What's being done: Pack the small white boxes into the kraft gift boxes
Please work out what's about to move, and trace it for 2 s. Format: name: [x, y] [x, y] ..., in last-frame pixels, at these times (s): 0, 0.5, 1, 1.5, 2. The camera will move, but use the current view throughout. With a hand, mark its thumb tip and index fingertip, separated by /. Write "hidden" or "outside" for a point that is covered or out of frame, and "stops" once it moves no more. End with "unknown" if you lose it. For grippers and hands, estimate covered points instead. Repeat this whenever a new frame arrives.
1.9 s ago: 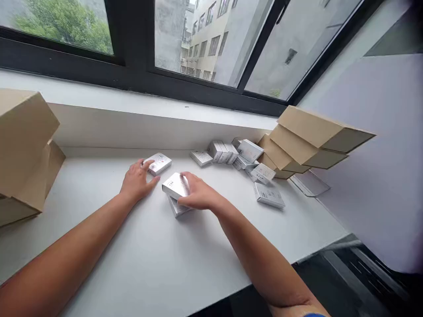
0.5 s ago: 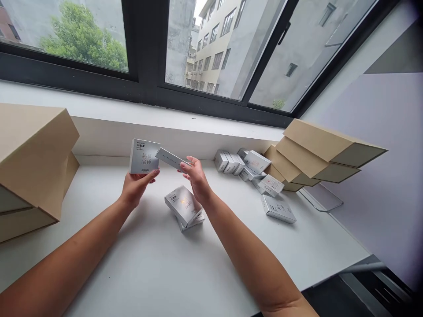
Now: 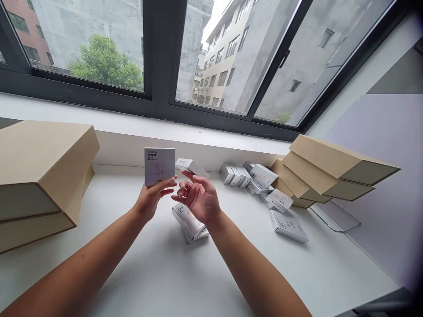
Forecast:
small white box: [159, 166] [151, 173] [160, 174] [159, 164] [169, 171]
small white box: [191, 167] [197, 188] [197, 172] [180, 173] [186, 175]
left hand: [175, 178]/[174, 175] [159, 176]/[156, 179] [161, 182]/[159, 183] [170, 179]/[167, 173] [169, 186]/[178, 189]
right hand: [196, 172]/[184, 173] [200, 179]/[206, 177] [198, 185]/[201, 167] [198, 161]/[189, 167] [194, 164]/[196, 166]

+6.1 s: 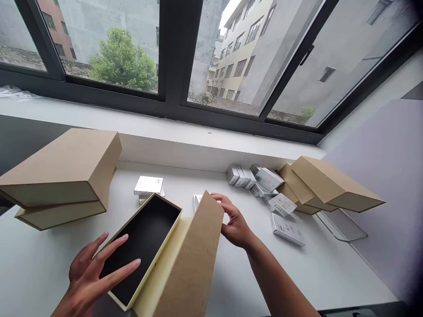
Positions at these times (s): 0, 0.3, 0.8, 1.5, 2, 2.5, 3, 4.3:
small white box: [198, 202] [198, 202] [206, 202] [238, 231] [193, 223] [189, 238] [195, 235] [208, 233]
small white box: [149, 185] [149, 185] [149, 185] [149, 185] [149, 185] [152, 182] [157, 184] [177, 219]
kraft gift box: [162, 255] [154, 248] [154, 249] [185, 227] [185, 227] [185, 227] [185, 227] [191, 219]
left hand: outside/[131, 266] [118, 286]/[120, 287] outside/[152, 302] [174, 288]/[193, 264] [165, 216]/[164, 207] [154, 199]/[152, 175] [155, 196]/[155, 185] [172, 202]/[168, 200]
right hand: [208, 220]/[205, 213] [206, 204]/[206, 191] [204, 218]/[211, 192] [235, 260]/[233, 196] [203, 243]/[189, 222] [195, 258]/[179, 233] [180, 246]/[190, 237] [217, 172]/[220, 176]

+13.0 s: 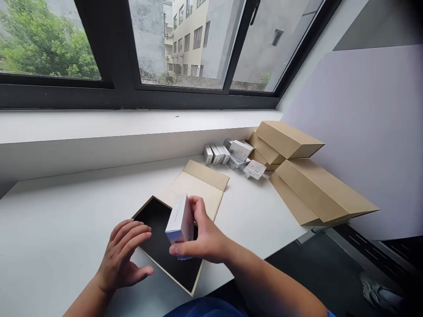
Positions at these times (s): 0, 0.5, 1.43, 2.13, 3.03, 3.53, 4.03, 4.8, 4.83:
small white box: [180, 222] [172, 249] [180, 255] [181, 255] hidden hidden hidden hidden hidden
small white box: [254, 169] [254, 169] [254, 169] [255, 164] [177, 259] [189, 266] stops
left hand: [154, 270]/[151, 235] [158, 265]/[149, 239] [147, 241]/[143, 242] [111, 218]/[127, 214] [142, 232]/[146, 225] [139, 238]/[145, 229] [128, 221]/[133, 207] [131, 223]/[140, 214] [131, 223]/[140, 214]
right hand: [169, 248]/[183, 200] [170, 281]/[160, 219] [184, 230]/[180, 220] [260, 170]/[259, 163] [165, 262]/[166, 250] [172, 256]/[168, 241] [239, 148]/[248, 140] [230, 160]/[247, 152] [230, 161]/[248, 152]

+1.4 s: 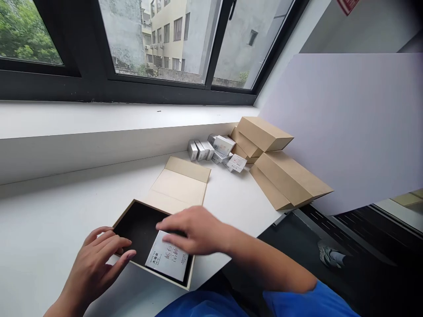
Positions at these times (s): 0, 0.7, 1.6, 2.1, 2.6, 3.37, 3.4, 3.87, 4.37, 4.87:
kraft gift box: [162, 229] [160, 231] [160, 229] [161, 230] [162, 229] [159, 232] [160, 232] [170, 243] stops
small white box: [237, 163] [237, 158] [165, 260] [178, 264] stops
pair of small white boxes: [223, 145] [223, 145] [223, 145] [223, 145] [223, 145] [225, 146] [226, 146] [209, 155] [107, 237] [109, 201]
left hand: [131, 247]/[126, 249] [85, 228]/[105, 221] [124, 239]/[129, 230] [122, 245]/[128, 234] [107, 229]/[112, 212] [110, 230]/[121, 219] [111, 230]/[121, 219] [119, 234]/[115, 212] unknown
right hand: [170, 230]/[166, 220] [241, 164]/[241, 157] [152, 266]/[153, 253] [158, 260]/[154, 244] [222, 143]/[230, 135] [214, 156]/[229, 147] [214, 156]/[230, 147] [203, 168]/[219, 145] [104, 289]/[113, 186] [108, 253]/[117, 180]

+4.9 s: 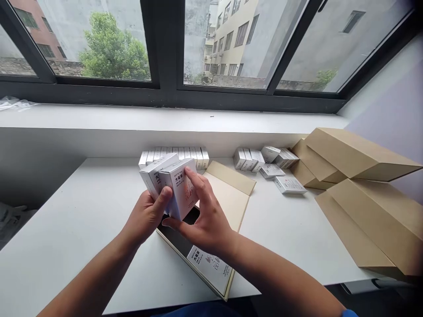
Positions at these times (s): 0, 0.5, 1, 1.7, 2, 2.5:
kraft gift box: [208, 238] [208, 238] [208, 238] [208, 238] [208, 238] [209, 229]
pair of small white boxes: [172, 183] [176, 192] [174, 213] [185, 222] [188, 230] [189, 228]
left hand: [166, 185]/[180, 186] [178, 195]/[177, 184] [174, 211]/[183, 191] [176, 229]/[191, 212] [176, 231]/[192, 222] [191, 244]/[203, 220]
right hand: [167, 222]/[186, 168] [174, 219]/[200, 169] [182, 220]/[186, 189] [231, 192]/[230, 178] [260, 187]/[262, 184] [244, 183]/[252, 178]

